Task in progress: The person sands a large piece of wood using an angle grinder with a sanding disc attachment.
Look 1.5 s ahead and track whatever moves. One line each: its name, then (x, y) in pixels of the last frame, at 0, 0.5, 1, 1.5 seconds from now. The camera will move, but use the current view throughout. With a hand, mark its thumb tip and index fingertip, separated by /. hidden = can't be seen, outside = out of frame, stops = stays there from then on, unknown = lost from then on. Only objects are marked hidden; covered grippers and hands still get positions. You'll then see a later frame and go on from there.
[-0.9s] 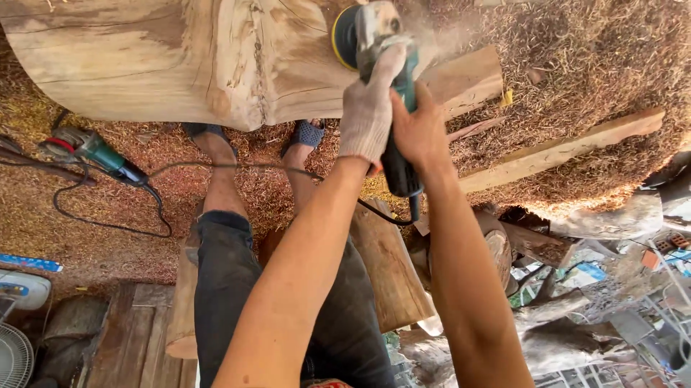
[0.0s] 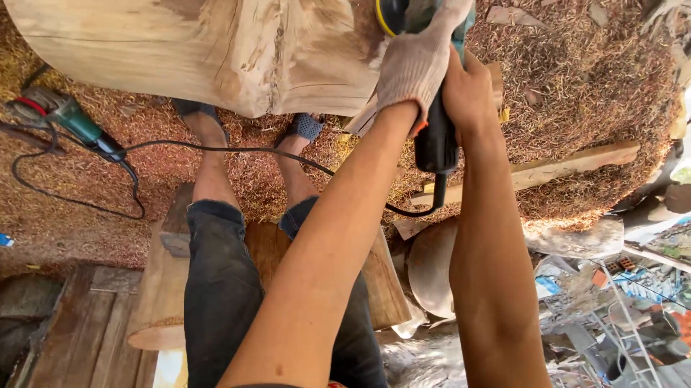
green angle grinder with yellow sanding disc: (437, 48) (383, 129) (413, 72) (374, 130)
left hand: (460, 11)/(442, 42) (407, 116)/(399, 116) (425, 49)/(415, 55) (387, 114)/(384, 106)
right hand: (446, 49)/(432, 58) (390, 144)/(388, 133) (420, 68)/(422, 69) (379, 142)/(385, 125)

